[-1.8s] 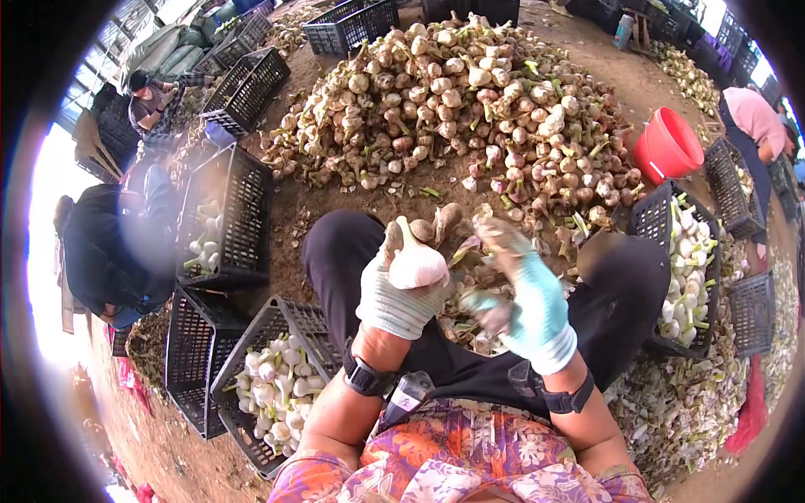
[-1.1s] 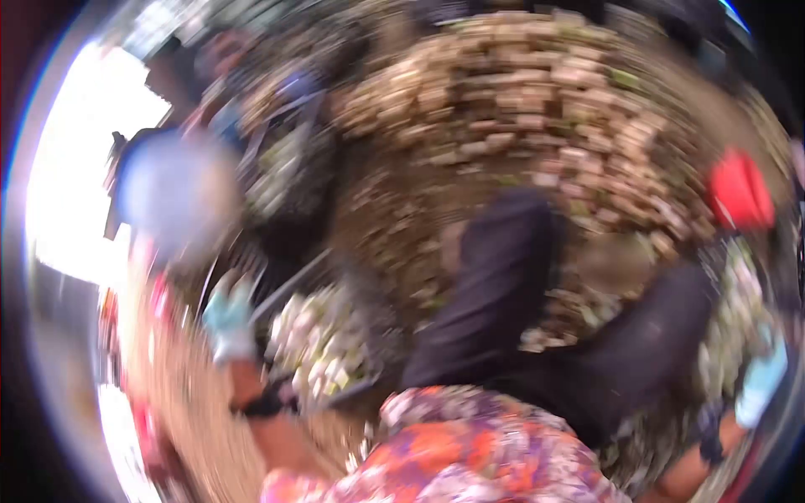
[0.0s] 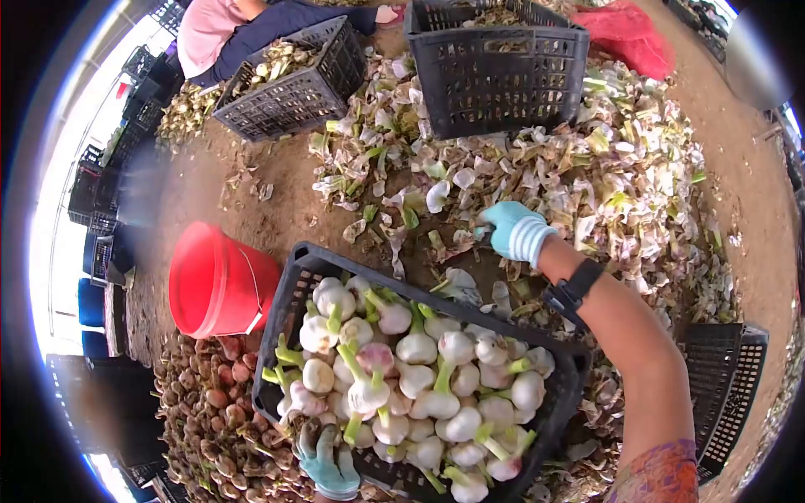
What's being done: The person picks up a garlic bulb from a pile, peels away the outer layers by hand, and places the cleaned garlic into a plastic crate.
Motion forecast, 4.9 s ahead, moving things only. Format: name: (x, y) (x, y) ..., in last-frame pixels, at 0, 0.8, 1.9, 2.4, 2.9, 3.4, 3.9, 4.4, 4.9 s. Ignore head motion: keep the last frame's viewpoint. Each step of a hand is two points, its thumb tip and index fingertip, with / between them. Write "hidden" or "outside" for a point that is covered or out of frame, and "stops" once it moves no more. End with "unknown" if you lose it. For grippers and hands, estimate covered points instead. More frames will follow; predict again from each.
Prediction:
left hand: (344, 448)/(331, 430) (347, 445)/(335, 426) outside/(319, 490) outside outside outside outside outside unknown
right hand: (486, 232)/(482, 225) (526, 265)/(516, 253) (625, 360)/(621, 342) outside outside/(341, 502) outside outside outside unknown

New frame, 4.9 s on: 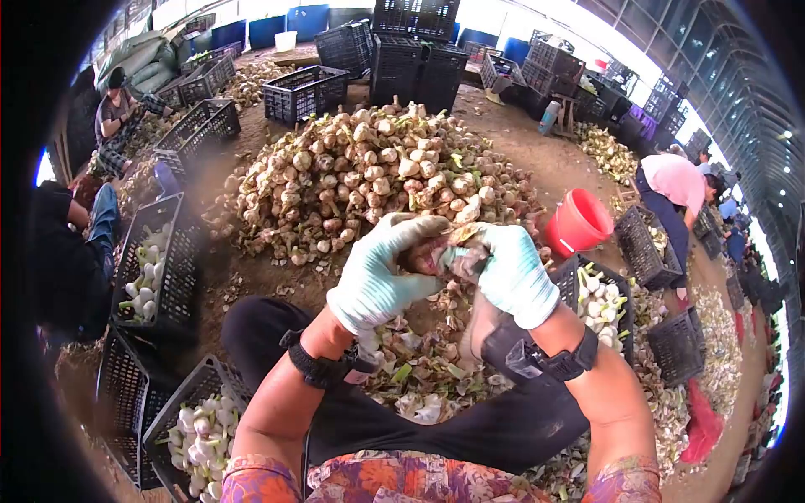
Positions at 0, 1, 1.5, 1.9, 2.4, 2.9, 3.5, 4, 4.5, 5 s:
small purple garlic bulb: (425, 258) (414, 312) (426, 299) (417, 304) (410, 305) (401, 308) hidden hidden hidden hidden
left hand: (434, 278)/(440, 222) (423, 337)/(419, 281) (426, 301)/(428, 277) (413, 297)/(418, 285) (405, 296)/(400, 286) (385, 295)/(398, 288) (232, 328)/(224, 327) (419, 266)/(414, 255) (446, 301)/(445, 291) (439, 312)/(433, 296)
right hand: (473, 252)/(477, 253) (448, 328)/(442, 313) (456, 307)/(457, 279) (435, 296)/(432, 285) (431, 305)/(425, 298) (453, 298)/(448, 281) (416, 330)/(413, 326) (437, 331)/(434, 325) (447, 317)/(454, 309) (449, 313)/(443, 302)

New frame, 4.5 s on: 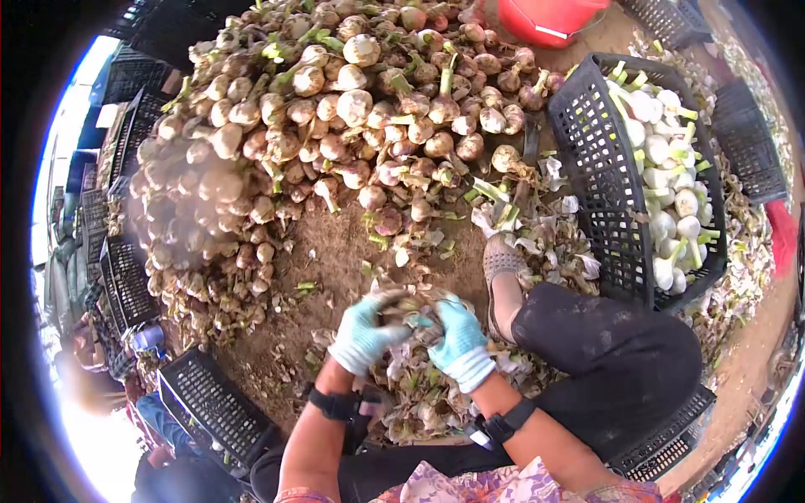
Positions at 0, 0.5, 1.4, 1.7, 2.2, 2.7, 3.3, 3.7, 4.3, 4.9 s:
pink garlic bulb with short stem: (405, 314) (373, 416) (356, 419) (360, 433) (377, 439) (389, 422) (429, 407) (404, 371) (688, 247) hidden
garlic bulb with long green stem: (387, 223) (387, 223) (387, 223) (387, 223) (387, 223) (387, 223) (387, 223) (387, 223) (387, 223) (390, 240)
left hand: (407, 324)/(400, 293) (393, 425)/(372, 393) (329, 416)/(355, 388) (351, 446)/(342, 403) (376, 460)/(363, 408) (379, 420)/(374, 392) (403, 413)/(410, 384) (355, 358)/(390, 354) (381, 257)/(372, 242) (368, 232)/(368, 226)
right hand: (427, 332)/(431, 310) (410, 409)/(391, 395) (396, 424)/(383, 417) (419, 382)/(417, 372) (412, 419)/(405, 412) (437, 369)/(436, 361) (462, 348)/(467, 331) (437, 389)/(434, 355) (657, 282)/(648, 249) (490, 284)/(477, 274)

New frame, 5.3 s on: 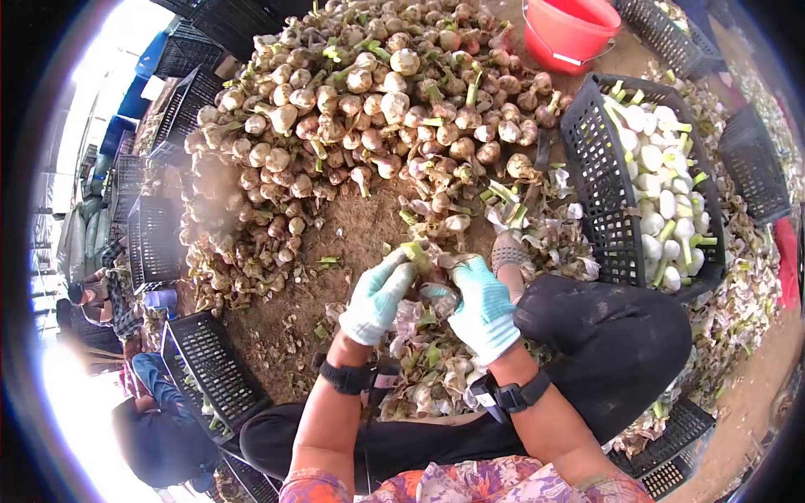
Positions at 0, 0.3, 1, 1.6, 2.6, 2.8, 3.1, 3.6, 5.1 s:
garlic bulb with long green stem: (428, 268) (418, 332) (409, 346) (409, 336) (415, 356) (412, 335) (423, 306) (488, 283) hidden
left hand: (409, 271)/(415, 247) (435, 359)/(418, 303) (425, 378)/(419, 314) (384, 344)/(406, 297) (403, 380)/(393, 298) (410, 347)/(399, 293) (404, 307)/(408, 289) (472, 265)/(472, 236) (423, 356)/(416, 310)
right hand: (452, 295)/(449, 270) (442, 331)/(437, 319) (442, 350)/(432, 329) (451, 331)/(439, 319) (459, 347)/(430, 305) (440, 340)/(428, 324) (463, 296)/(465, 287) (516, 265)/(509, 258) (439, 341)/(436, 316)

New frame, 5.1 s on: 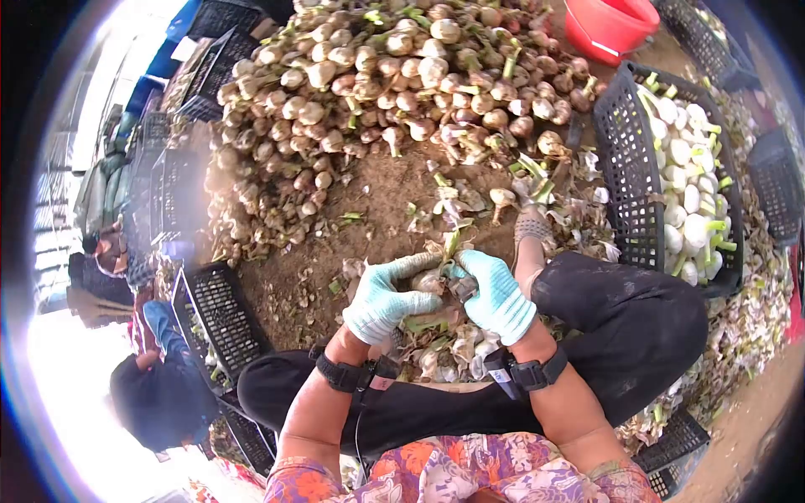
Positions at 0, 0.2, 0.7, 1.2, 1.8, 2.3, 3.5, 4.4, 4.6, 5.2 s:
white garlic bulb with green stem: (429, 282) (410, 305) (398, 319) (400, 302) (389, 317) (375, 324) (340, 341) (201, 384) (249, 441) hidden
tan garlic bulb with thick stem: (502, 199) (502, 199) (502, 199) (502, 199) (502, 199) (502, 199) (502, 199) hidden hidden (418, 266)
left hand: (438, 304)/(435, 259) (411, 329)/(413, 282) (399, 325)/(404, 286) (375, 289)/(396, 270) (370, 314)/(381, 300) (370, 315)/(377, 293) (317, 321)/(337, 311) (183, 376)/(189, 370) (234, 432)/(231, 431) (367, 344)/(332, 299)
right hand: (455, 295)/(455, 267) (442, 301)/(436, 274) (429, 309)/(432, 300) (422, 307)/(416, 295) (468, 272)/(474, 268) (408, 320)/(407, 309) (379, 340)/(364, 320) (493, 211)/(490, 204) (489, 195)/(490, 185) (372, 307)/(360, 302)

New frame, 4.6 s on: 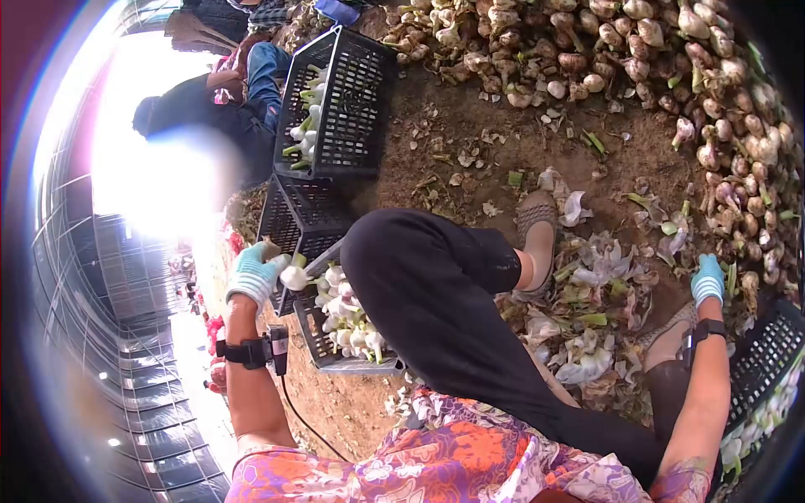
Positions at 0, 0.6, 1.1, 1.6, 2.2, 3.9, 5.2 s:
tan garlic bulb with thick stem: hidden (627, 268) (599, 277) (613, 290) (630, 276) (778, 385) hidden
left hand: (282, 254)/(278, 248) (631, 376)/(670, 324) (615, 393)/(648, 342) (647, 370)/(671, 343) (684, 356)/(694, 317) (734, 233)/(738, 211) (695, 379)/(726, 319)
right hand: (701, 266)/(704, 258) (662, 345)/(657, 328) (649, 384)/(666, 353) (667, 374)/(673, 362) (675, 401)/(690, 392) unknown

